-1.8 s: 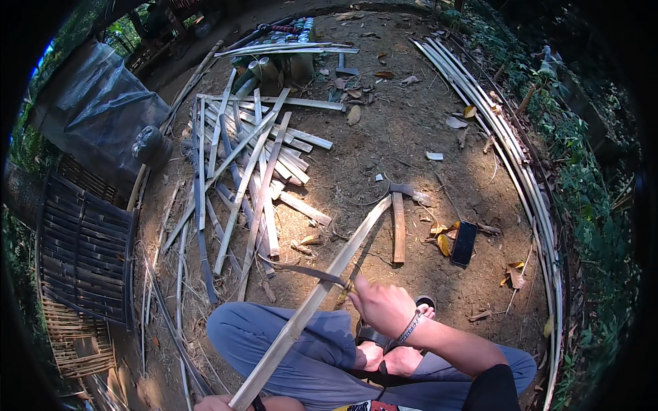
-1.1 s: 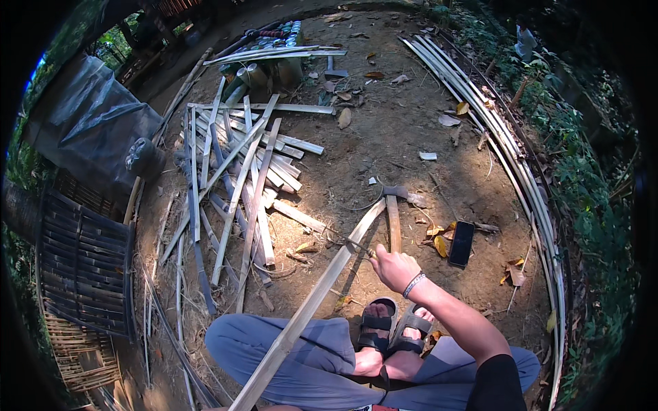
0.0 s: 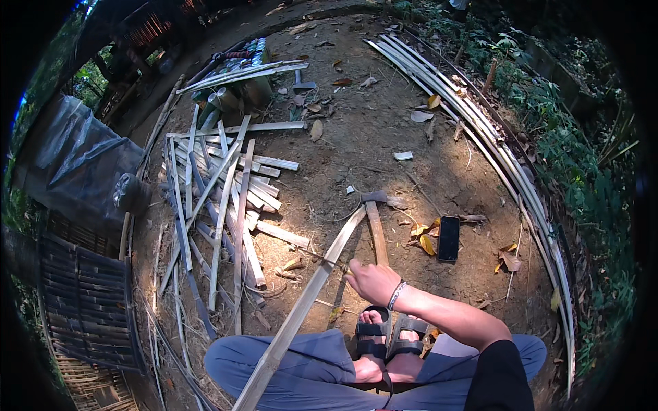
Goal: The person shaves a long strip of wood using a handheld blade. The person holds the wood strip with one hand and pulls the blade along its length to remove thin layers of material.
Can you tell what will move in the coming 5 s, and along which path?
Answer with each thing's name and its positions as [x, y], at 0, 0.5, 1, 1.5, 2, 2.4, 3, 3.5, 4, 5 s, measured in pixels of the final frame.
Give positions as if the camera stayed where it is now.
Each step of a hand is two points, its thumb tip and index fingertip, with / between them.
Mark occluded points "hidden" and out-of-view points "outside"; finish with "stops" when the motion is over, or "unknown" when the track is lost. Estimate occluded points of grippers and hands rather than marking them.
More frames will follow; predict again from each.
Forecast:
long pale bamboo strip: [299, 308] [305, 301] [303, 299] [285, 310] [288, 302] [292, 291] [288, 290] [243, 355] [207, 353] [236, 333]
knife with yellow handle: [335, 264] [359, 236] [323, 284] [316, 281] [341, 252] [355, 230] [350, 231] [316, 289] [324, 294] [325, 289]
left hand: outside outside outside outside outside [146, 410]/outside [146, 398]/[161, 401] outside unknown
right hand: [349, 277]/[359, 271] [367, 242]/[376, 240] [340, 294]/[352, 286] [328, 296]/[340, 290] [352, 262]/[360, 264] [360, 243]/[368, 245] [356, 237]/[364, 242] [328, 300]/[336, 299] [331, 304]/[339, 306] [334, 303]/[343, 300]

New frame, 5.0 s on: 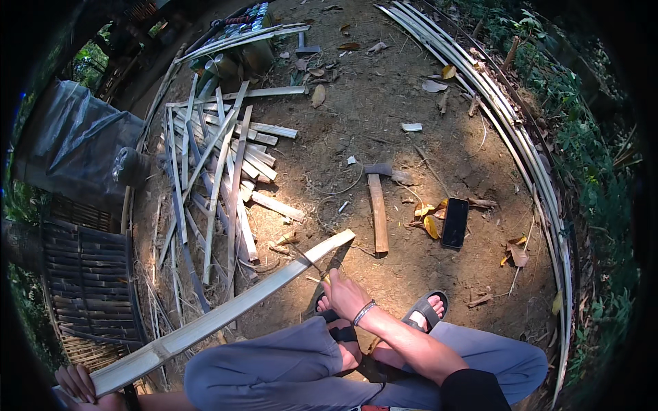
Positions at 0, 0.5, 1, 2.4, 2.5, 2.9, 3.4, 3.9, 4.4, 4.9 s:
long pale bamboo strip: [218, 316] [226, 315] [226, 316] [220, 321] [221, 322] [222, 324] [217, 327] [207, 342] [207, 342] [214, 337]
knife with yellow handle: [317, 268] [348, 244] [331, 256] [336, 256] [326, 262] [312, 278] [274, 311] [317, 280] [328, 269] [312, 280]
right hand: [325, 285]/[336, 281] [355, 263]/[365, 264] [344, 272]/[354, 272] [346, 270]/[357, 268] [335, 279]/[347, 275] [320, 303]/[329, 294] [296, 327]/[302, 315] [321, 303]/[332, 298] [328, 298]/[338, 294] [322, 307]/[332, 301]

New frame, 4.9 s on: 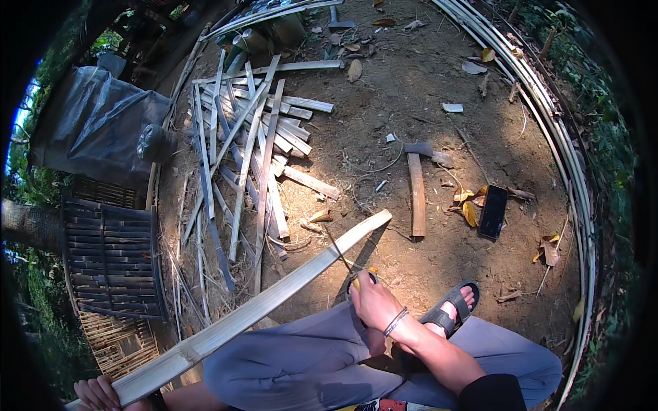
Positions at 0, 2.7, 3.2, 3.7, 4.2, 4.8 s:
long pale bamboo strip: [237, 320] hidden [146, 357] [65, 254] [358, 43] [441, 151]
knife with yellow handle: [345, 262] [375, 235] [391, 235] [421, 217] [532, 170] [578, 119]
right hand: [353, 292]/[364, 285] [385, 254]/[396, 253] [394, 252]/[402, 255] [387, 276]/[409, 231] [461, 257]/[499, 232] [551, 144]/[550, 151]

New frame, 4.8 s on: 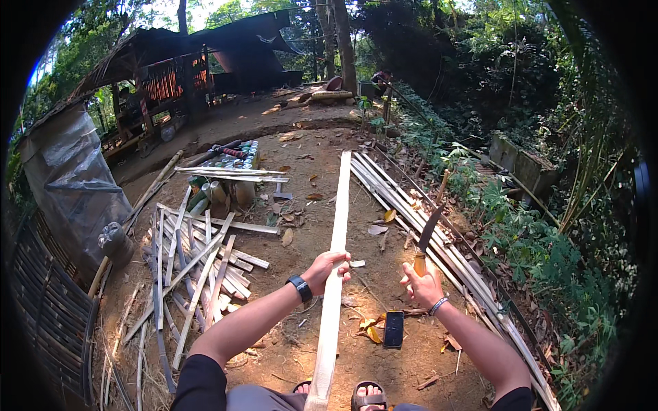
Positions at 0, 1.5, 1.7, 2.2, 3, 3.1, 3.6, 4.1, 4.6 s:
long pale bamboo strip: [333, 288] [257, 299] [244, 312] [276, 323] [274, 325] [280, 324] stops
knife with yellow handle: [423, 245] [346, 276] [354, 295] [333, 324] [316, 325] [329, 321] [327, 324] [332, 319] [342, 313]
left hand: [345, 253]/[349, 261] [235, 287]/[245, 291] [230, 300]/[242, 307] [246, 322]/[251, 335] [242, 325]/[246, 337] [248, 325]/[252, 337] stops
right hand: [402, 267]/[407, 271] [322, 292]/[323, 293] [350, 315]/[353, 316] [351, 340]/[355, 335] [340, 339]/[342, 334] [346, 336]/[347, 332] [348, 342]/[350, 336] [347, 337]/[349, 333] [352, 336]/[354, 331]

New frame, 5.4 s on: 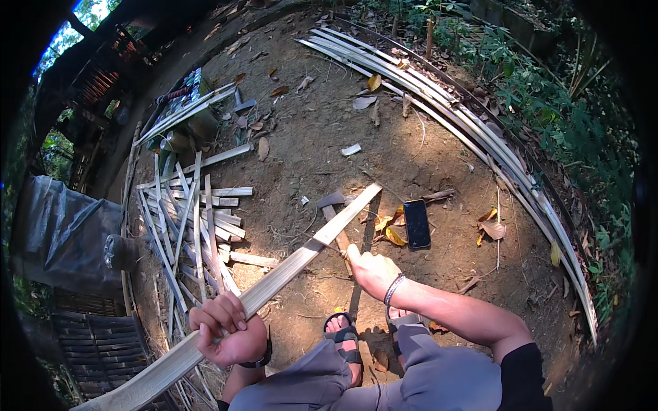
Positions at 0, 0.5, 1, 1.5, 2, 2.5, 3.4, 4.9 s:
long pale bamboo strip: [247, 305] [244, 309] [247, 305] [249, 303] [262, 297] [268, 296] [293, 288] [289, 289]
knife with yellow handle: [327, 248] [316, 256] [315, 254] [317, 252] [353, 224] [344, 237] [336, 249] [329, 246]
left hand: [200, 328]/[215, 334] [199, 332]/[214, 337] [199, 327]/[216, 335] [199, 327]/[215, 334] [201, 329]/[218, 336] [226, 349]/[230, 347] [257, 366]/[251, 356] [249, 365]/[244, 355]
right hand: [356, 265]/[355, 254] [353, 268]/[352, 258] [350, 268]/[350, 257] [351, 269]/[351, 257] [369, 250]/[370, 244] [366, 263]/[367, 254] [363, 265]/[364, 257] [360, 261]/[359, 250]

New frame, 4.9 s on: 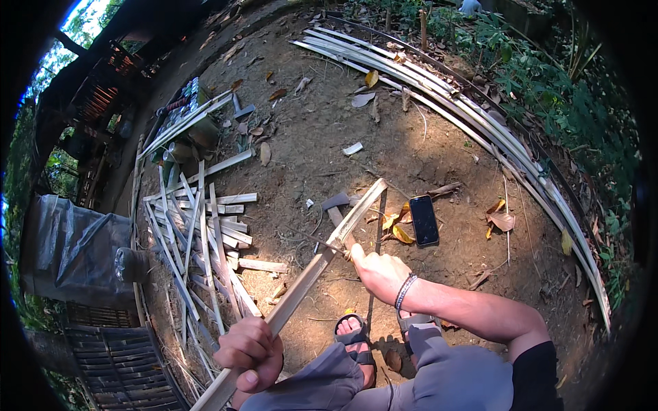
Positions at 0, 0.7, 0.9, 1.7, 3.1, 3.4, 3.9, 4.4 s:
knife with yellow handle: [335, 249] [321, 257] [343, 239] [336, 249] [329, 253] [334, 246] [344, 237] [324, 257]
left hand: [255, 372]/[252, 362] [248, 368]/[246, 360] [253, 370]/[250, 363] [247, 365]/[243, 359] [235, 358]/[236, 354] [233, 357]/[234, 353] [243, 362]/[241, 357] [234, 359]/[235, 354]
right hand: [368, 261]/[366, 250] [359, 274]/[359, 266] [366, 258]/[367, 246] [364, 269]/[363, 259] [361, 274]/[360, 262] [360, 271]/[360, 262] [365, 260]/[365, 250] [354, 275]/[354, 267]

